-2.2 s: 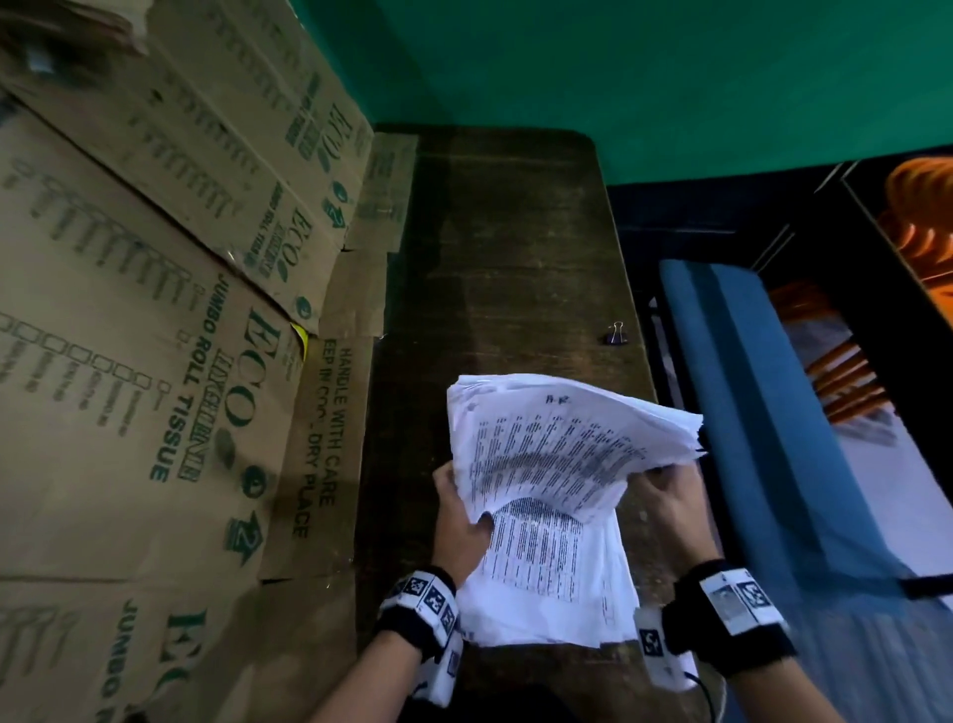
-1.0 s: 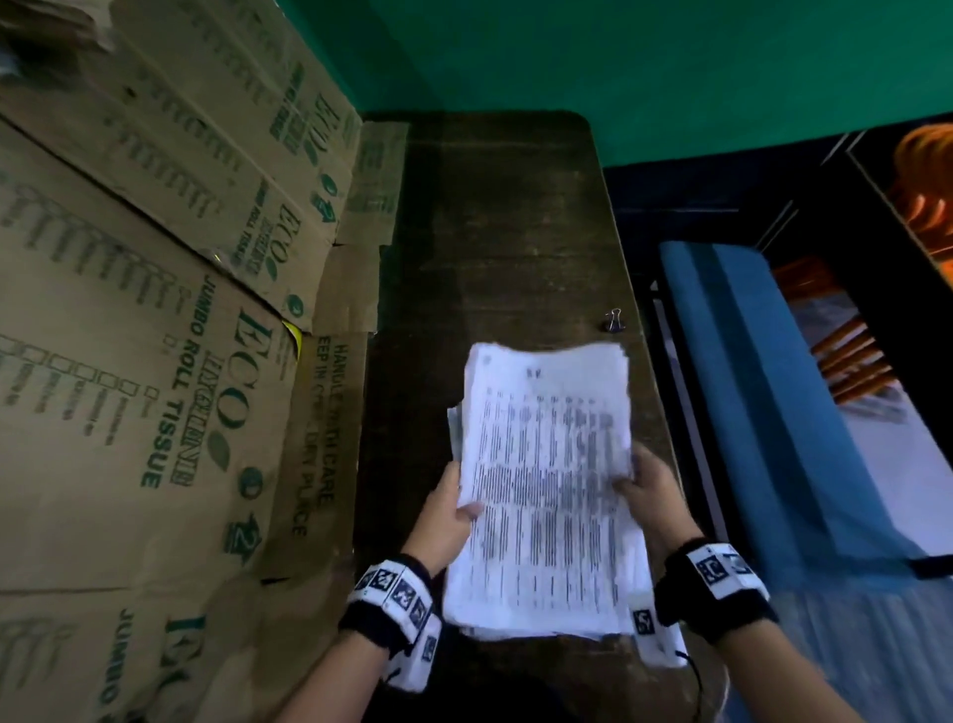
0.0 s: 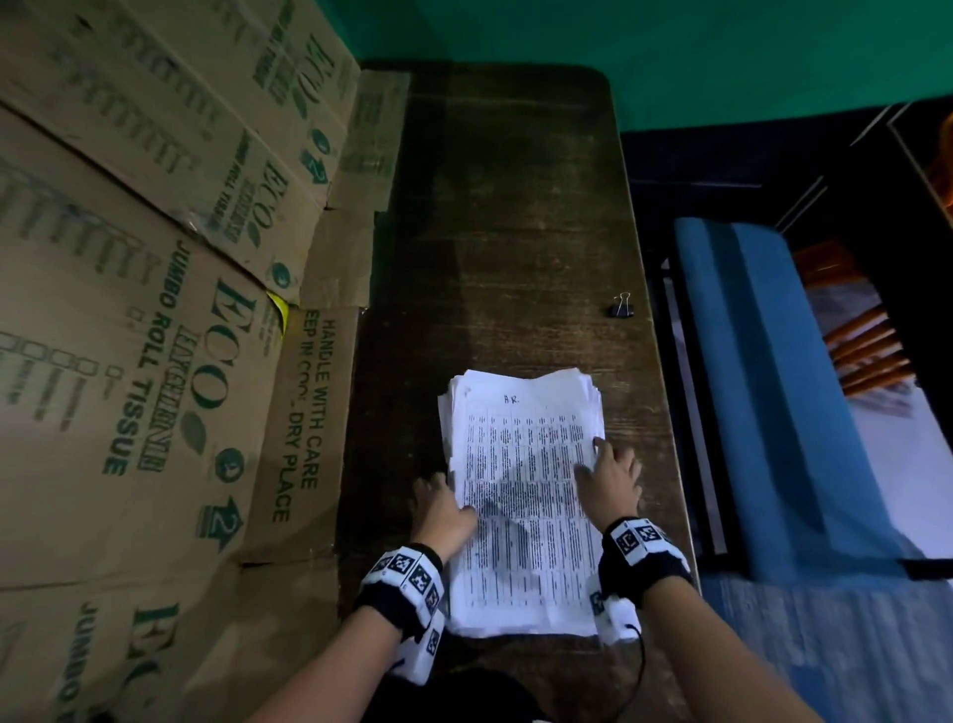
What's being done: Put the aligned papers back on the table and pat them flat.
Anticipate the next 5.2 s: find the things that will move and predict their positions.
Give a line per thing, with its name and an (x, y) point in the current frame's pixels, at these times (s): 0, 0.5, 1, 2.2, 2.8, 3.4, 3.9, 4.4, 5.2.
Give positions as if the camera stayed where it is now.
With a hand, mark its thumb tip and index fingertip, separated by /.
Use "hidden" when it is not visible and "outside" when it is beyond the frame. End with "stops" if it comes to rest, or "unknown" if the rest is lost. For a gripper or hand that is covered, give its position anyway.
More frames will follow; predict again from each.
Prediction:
stack of printed white papers: (523, 504) (539, 514) (540, 516) (538, 464) (520, 438) (523, 437) (503, 462) (506, 492) (511, 420)
left hand: (468, 513)/(443, 476) (496, 503)/(447, 476) (486, 539)/(485, 491) (455, 474)/(444, 430) (433, 410)/(421, 384) (447, 426)/(413, 390) (401, 419)/(372, 379) (451, 446)/(454, 440) (403, 453)/(375, 441)
right hand: (578, 467)/(598, 443) (567, 496)/(603, 493) (575, 538)/(593, 500) (623, 464)/(622, 417) (611, 433)/(614, 398) (590, 434)/(611, 395) (559, 403)/(556, 383) (519, 441)/(511, 404) (607, 464)/(621, 457)

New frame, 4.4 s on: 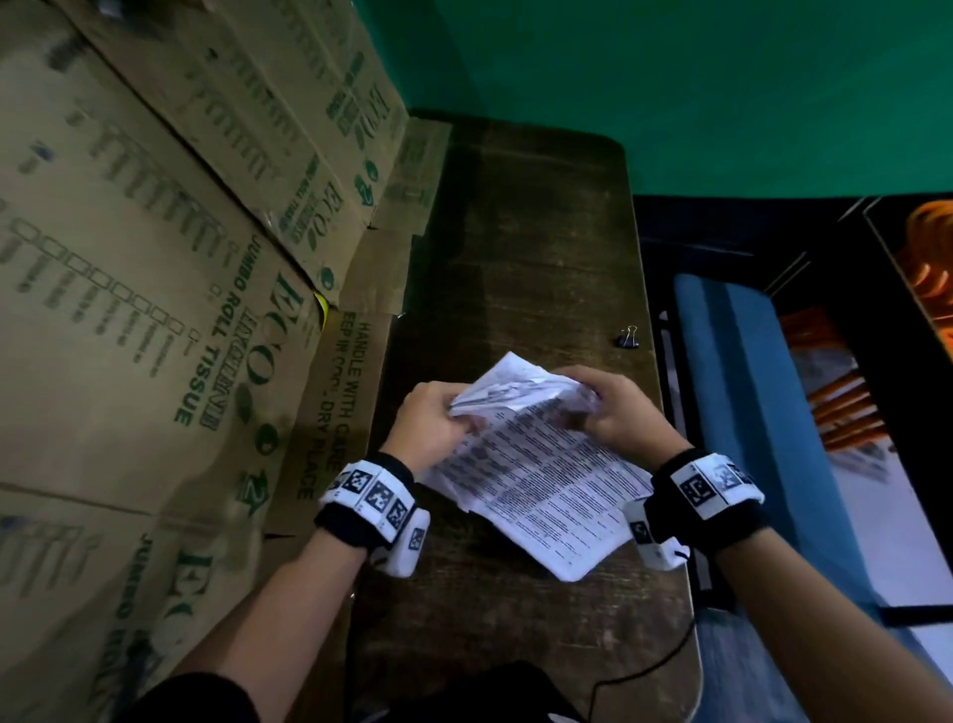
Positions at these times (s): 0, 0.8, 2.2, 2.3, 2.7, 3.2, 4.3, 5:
stack of printed white papers: (536, 465) (538, 410) (598, 428) (604, 429) (571, 423) (573, 394) (541, 480) (537, 469)
left hand: (490, 422)/(496, 415) (441, 431)/(415, 420) (464, 453)/(458, 432) (504, 456)/(490, 404) (518, 409)/(527, 394) (506, 379)/(503, 358) (451, 553)/(450, 530) (455, 557)/(455, 547)
right hand: (549, 423)/(545, 391) (619, 458)/(634, 448) (636, 384)/(628, 361) (641, 373)/(598, 362) (643, 416)/(629, 395) (625, 399)/(635, 383) (579, 498)/(597, 488) (503, 566)/(470, 534)

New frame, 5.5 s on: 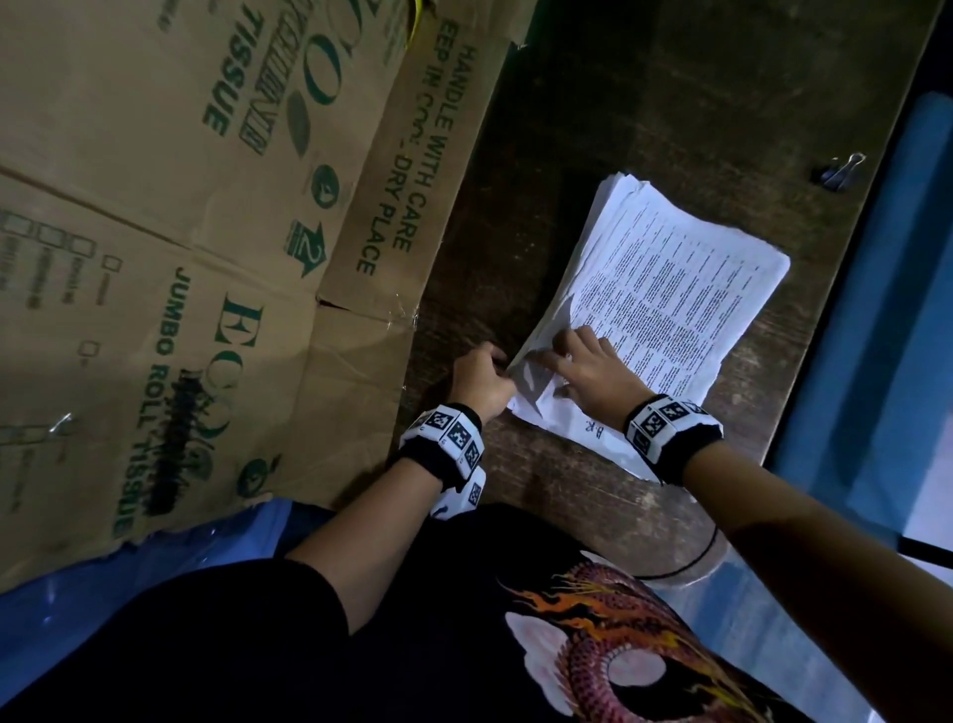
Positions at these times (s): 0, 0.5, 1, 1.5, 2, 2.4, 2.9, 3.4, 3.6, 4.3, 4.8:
stack of printed white papers: (646, 318) (647, 319) (646, 322) (647, 323) (649, 318) (644, 321) (646, 333) (629, 347) (631, 352) (626, 343) (638, 343)
left hand: (511, 378)/(507, 362) (506, 379)/(511, 373) (502, 390)/(508, 376) (517, 387)/(514, 375) (520, 402)/(526, 399) (513, 375)/(521, 369) (548, 401)/(555, 398) (547, 398)/(535, 402) (574, 365)/(549, 360) (582, 260)/(545, 251) (609, 284)/(568, 245)
right hand: (563, 401)/(540, 358) (560, 396)/(528, 347) (561, 402)/(529, 360) (561, 399)/(529, 372) (581, 379)/(563, 381) (571, 401)/(530, 366) (662, 386)/(709, 399) (678, 417)/(712, 420) (693, 386)/(718, 385) (676, 269)/(712, 252) (695, 283)/(685, 294)

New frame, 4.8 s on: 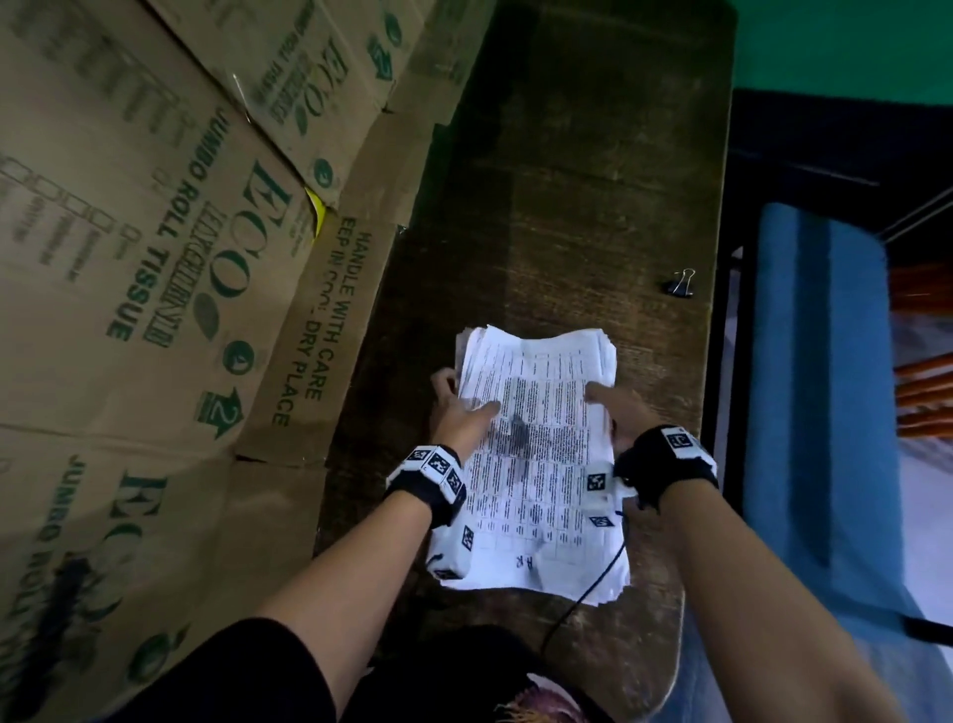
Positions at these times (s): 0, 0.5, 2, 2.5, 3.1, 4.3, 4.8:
stack of printed white papers: (536, 455) (553, 400) (545, 344) (541, 342) (524, 394) (526, 416) (581, 412)
left hand: (493, 406)/(454, 377) (483, 355)/(468, 314) (454, 326)/(454, 285) (473, 330)/(466, 290) (487, 353)/(482, 350) (405, 394)/(402, 373) (537, 422)/(506, 248)
right hand: (575, 392)/(577, 401) (628, 375)/(644, 340) (650, 372)/(667, 313) (596, 372)/(610, 330) (563, 359)/(550, 336) (633, 450)/(621, 459) (644, 359)/(617, 328)

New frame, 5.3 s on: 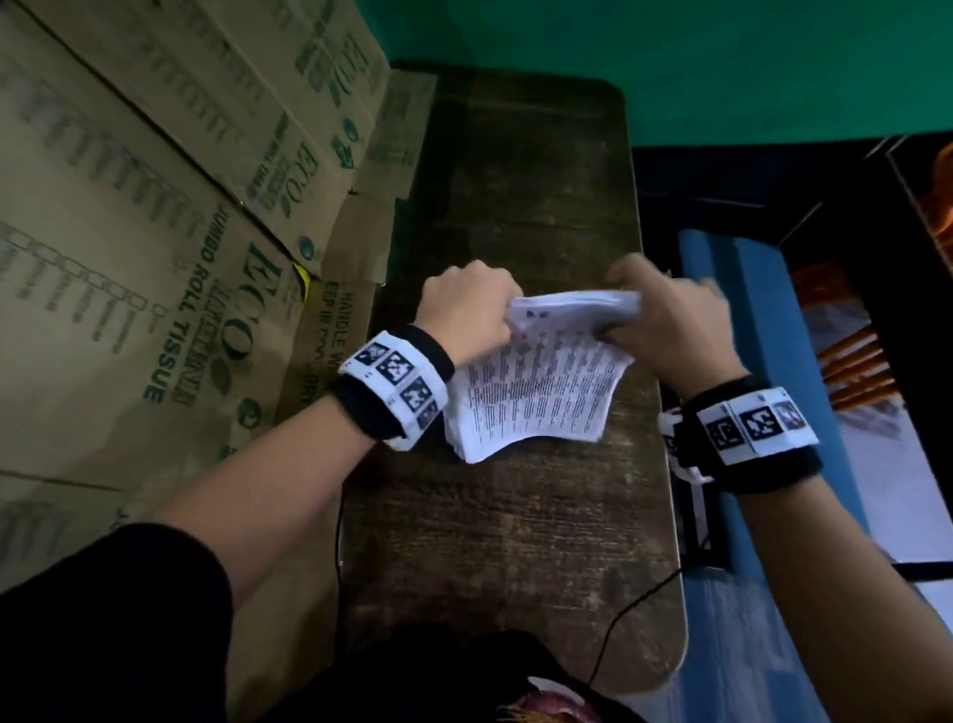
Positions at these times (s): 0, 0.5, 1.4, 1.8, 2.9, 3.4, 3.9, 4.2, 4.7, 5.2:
stack of printed white papers: (542, 373) (523, 337) (474, 315) (500, 373) hidden (504, 399) (508, 413) (504, 445) (506, 483) (513, 467)
left hand: (518, 318)/(519, 313) (414, 333)/(414, 317) (373, 306)/(374, 296) (399, 402)/(381, 395) unknown
right hand: (599, 326)/(617, 277) (588, 410)/(596, 372) (567, 369)/(572, 362) (595, 411)/(596, 383) unknown

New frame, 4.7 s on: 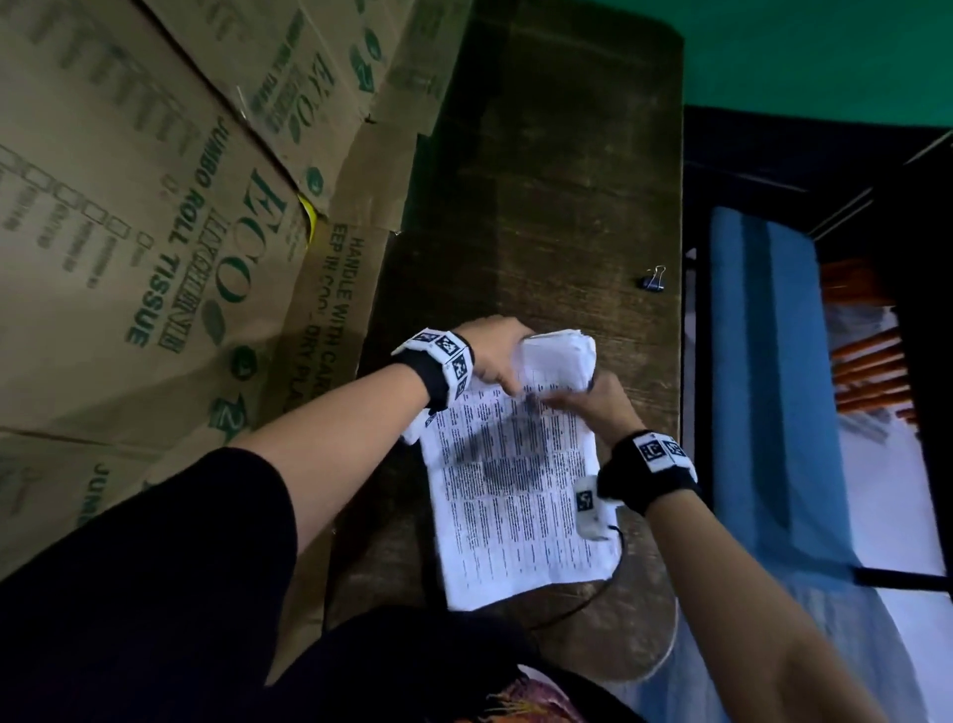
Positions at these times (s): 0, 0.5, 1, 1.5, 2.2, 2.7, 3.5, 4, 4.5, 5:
left hand: (522, 400)/(533, 368) (479, 379)/(478, 376) (486, 364)/(473, 325) (463, 367)/(459, 357) (453, 395)/(439, 382) (489, 522)/(444, 505) (468, 541)/(448, 539) (449, 534)/(425, 507) (443, 429)/(401, 420) (485, 365)/(444, 355)
right hand: (534, 402)/(549, 384) (575, 394)/(576, 374) (563, 369)/(591, 355) (561, 373)/(558, 353) (570, 389)/(594, 393) (563, 519)/(599, 504) (562, 550)/(599, 529) (550, 544)/(555, 548) (593, 445)/(595, 455) (555, 377)/(598, 376)

